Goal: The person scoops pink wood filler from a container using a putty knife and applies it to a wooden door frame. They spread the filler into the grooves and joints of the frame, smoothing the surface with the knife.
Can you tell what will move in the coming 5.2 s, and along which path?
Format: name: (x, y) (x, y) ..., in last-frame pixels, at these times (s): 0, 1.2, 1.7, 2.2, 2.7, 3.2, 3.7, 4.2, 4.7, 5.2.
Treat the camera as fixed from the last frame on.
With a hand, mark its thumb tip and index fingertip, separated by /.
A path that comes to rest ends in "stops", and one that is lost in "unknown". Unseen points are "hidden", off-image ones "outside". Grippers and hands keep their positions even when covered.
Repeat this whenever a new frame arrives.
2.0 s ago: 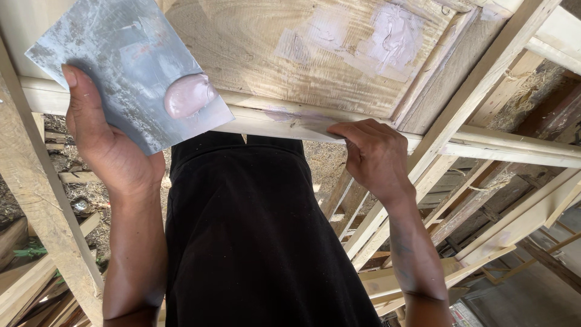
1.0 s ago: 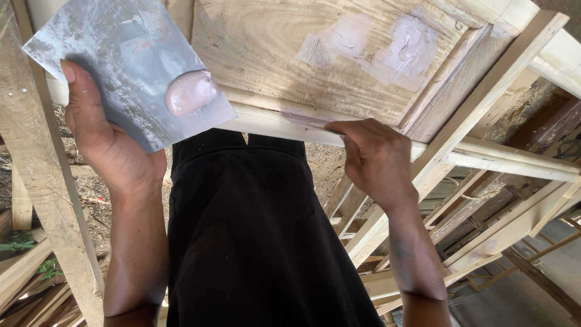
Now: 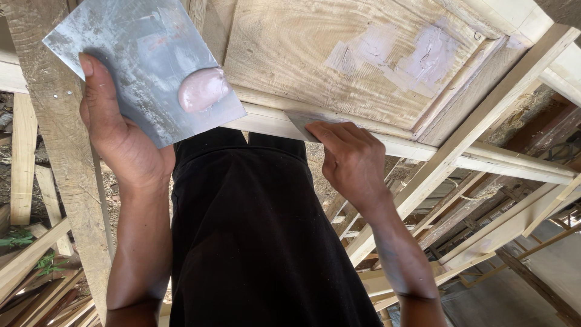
large metal plate with pink filler: (145, 65) (90, 60) outside outside outside outside outside outside outside outside
small flat metal scraper: (316, 126) (300, 119) (214, 107) (218, 113) (232, 113) (221, 113) (230, 124) (228, 127) (225, 109) (222, 106)
left hand: (81, 72)/(119, 43) (11, 72)/(59, 37) outside outside outside outside outside outside outside outside
right hand: (334, 138)/(310, 128) (315, 120)/(297, 116) (239, 121)/(213, 101) (235, 136)/(203, 115) (259, 119)/(233, 111) (242, 128)/(211, 116) (235, 138)/(215, 123) (231, 147)/(208, 123) (246, 119)/(222, 107) (253, 104)/(225, 101)

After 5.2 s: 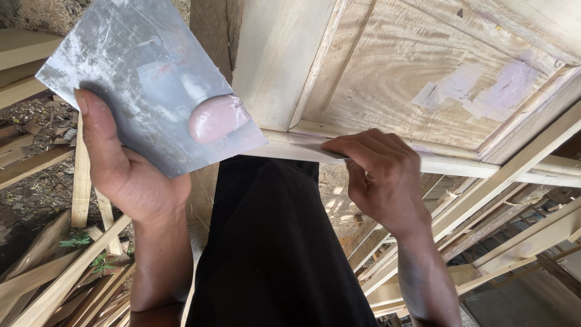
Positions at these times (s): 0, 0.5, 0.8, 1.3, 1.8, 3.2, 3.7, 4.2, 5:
large metal plate with pink filler: (145, 84) (141, 80) (161, 79) (158, 74) (160, 76) (168, 88) (187, 93) (235, 98) (319, 122)
small flat metal scraper: (327, 150) (320, 144) (319, 150) (347, 146) (342, 174) (342, 168) (339, 171) (393, 192) (355, 211)
left hand: (84, 117)/(122, 76) (79, 114)/(113, 75) (97, 106)/(135, 73) (97, 106)/(133, 67) (97, 111)/(133, 67) (105, 118)/(136, 68) (120, 116)/(154, 70) (177, 104)/(222, 92) (289, 124)/(297, 147)
right hand: (354, 147)/(332, 146) (344, 151)/(323, 143) (343, 157)/(321, 150) (370, 157)/(353, 146) (345, 184)/(328, 174) (343, 177)/(328, 168) (337, 183)/(324, 170) (394, 194)/(395, 196) (370, 219)/(350, 210)

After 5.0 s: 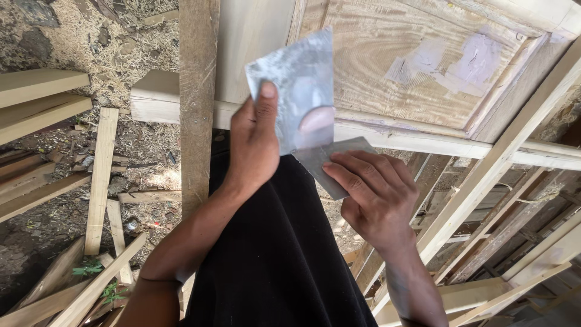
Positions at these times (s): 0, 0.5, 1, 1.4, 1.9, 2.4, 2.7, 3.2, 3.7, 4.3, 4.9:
large metal plate with pink filler: (295, 91) (147, 59) (151, 67) (157, 65) (153, 68) (155, 69) (153, 67) (161, 63) (187, 60) (237, 55) (250, 59)
small flat metal scraper: (336, 166) (321, 116) (324, 128) (326, 131) (319, 109) (319, 111) (320, 116) (380, 123) (411, 126) (394, 142) (393, 135)
left hand: (267, 90)/(280, 121) (87, 74)/(121, 35) (94, 80)/(127, 43) (101, 77)/(138, 50) (100, 83)/(133, 48) (105, 84)/(138, 52) (100, 78)/(139, 53) (113, 79)/(145, 45) (150, 79)/(166, 51) (207, 71)/(214, 43) (223, 68)/(224, 45)
right hand: (351, 172)/(330, 165) (343, 118)/(326, 113) (337, 132)/(317, 129) (349, 132)/(329, 128) (336, 111)/(322, 106) (333, 111)/(321, 107) (340, 115)/(323, 114) (390, 127)/(386, 116) (425, 131)/(417, 125) (401, 146)/(388, 142) (411, 138)/(395, 131)

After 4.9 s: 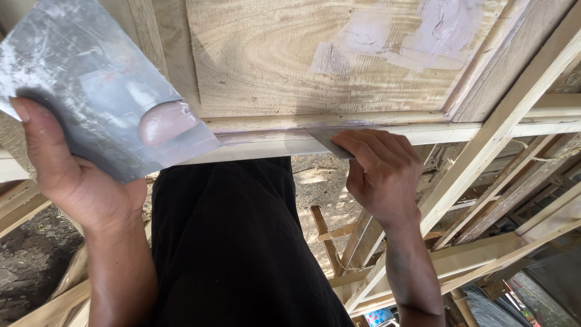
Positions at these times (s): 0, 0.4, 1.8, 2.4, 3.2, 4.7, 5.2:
large metal plate with pink filler: (98, 93) (93, 97) (345, 117) (197, 48) (197, 65) (200, 55) (203, 56)
small flat metal scraper: (338, 143) (323, 145) (377, 189) (389, 134) (376, 133) (397, 148) (401, 130)
left hand: (31, 128)/(58, 79) (33, 134)/(60, 84) (318, 123)/(324, 144) (137, 85)/(173, 42) (145, 84)/(176, 53) (152, 88)/(184, 61) (161, 91)/(189, 62)
right hand: (360, 144)/(339, 139) (336, 150)/(317, 145) (373, 203)/(365, 187) (410, 134)/(394, 129) (395, 141)/(373, 135) (402, 157)/(386, 150) (424, 138)/(406, 127)

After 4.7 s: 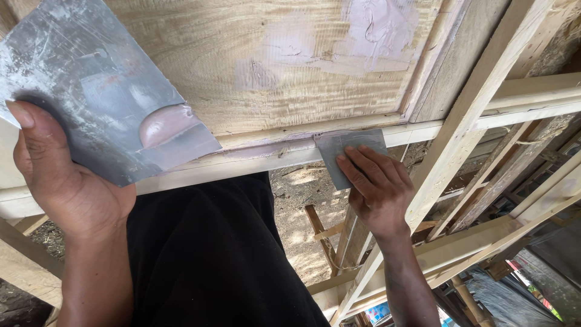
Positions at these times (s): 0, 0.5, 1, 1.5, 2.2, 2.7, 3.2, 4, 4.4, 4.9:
large metal plate with pink filler: (95, 93) (97, 94) (96, 112) (93, 112) (102, 96) (120, 81) (120, 69) (112, 71) (124, 59) (161, 53)
small flat metal scraper: (352, 157) (351, 141) (342, 144) (347, 149) (378, 141) (380, 148) (388, 140) (430, 135) (410, 142) (392, 146)
left hand: (30, 139)/(81, 100) (39, 142)/(86, 101) (40, 158)/(90, 119) (37, 157)/(95, 126) (46, 148)/(82, 111) (72, 121)/(96, 82) (75, 110)/(101, 66) (54, 120)/(88, 79) (64, 105)/(106, 73) (108, 86)/(130, 51)
right hand: (359, 167)/(341, 161) (376, 147)/(354, 138) (365, 145)/(345, 142) (376, 146)/(352, 150) (404, 145)/(380, 137) (392, 159)/(373, 153) (409, 147)/(386, 140) (452, 136)/(436, 128) (424, 144)/(406, 143) (398, 158)/(383, 149)

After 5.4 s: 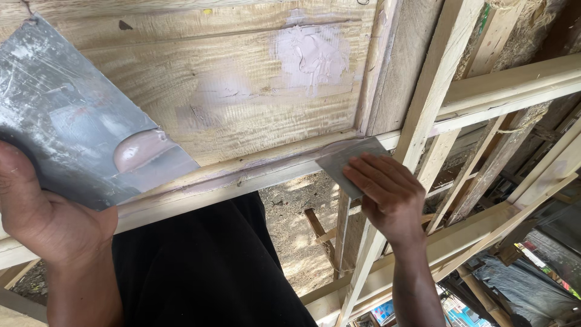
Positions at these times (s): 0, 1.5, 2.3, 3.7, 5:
large metal plate with pink filler: (68, 118) (59, 120) (62, 132) (76, 189) (245, 213)
small flat metal scraper: (354, 165) (358, 154) (346, 161) outside (466, 134)
left hand: (14, 167)/(42, 118) outside/(38, 130) outside/(46, 140) outside/(10, 144) (200, 277)/(219, 202)
right hand: (366, 173)/(348, 171) (381, 157)/(362, 154) (368, 161)/(350, 159) outside (464, 137)/(474, 133)

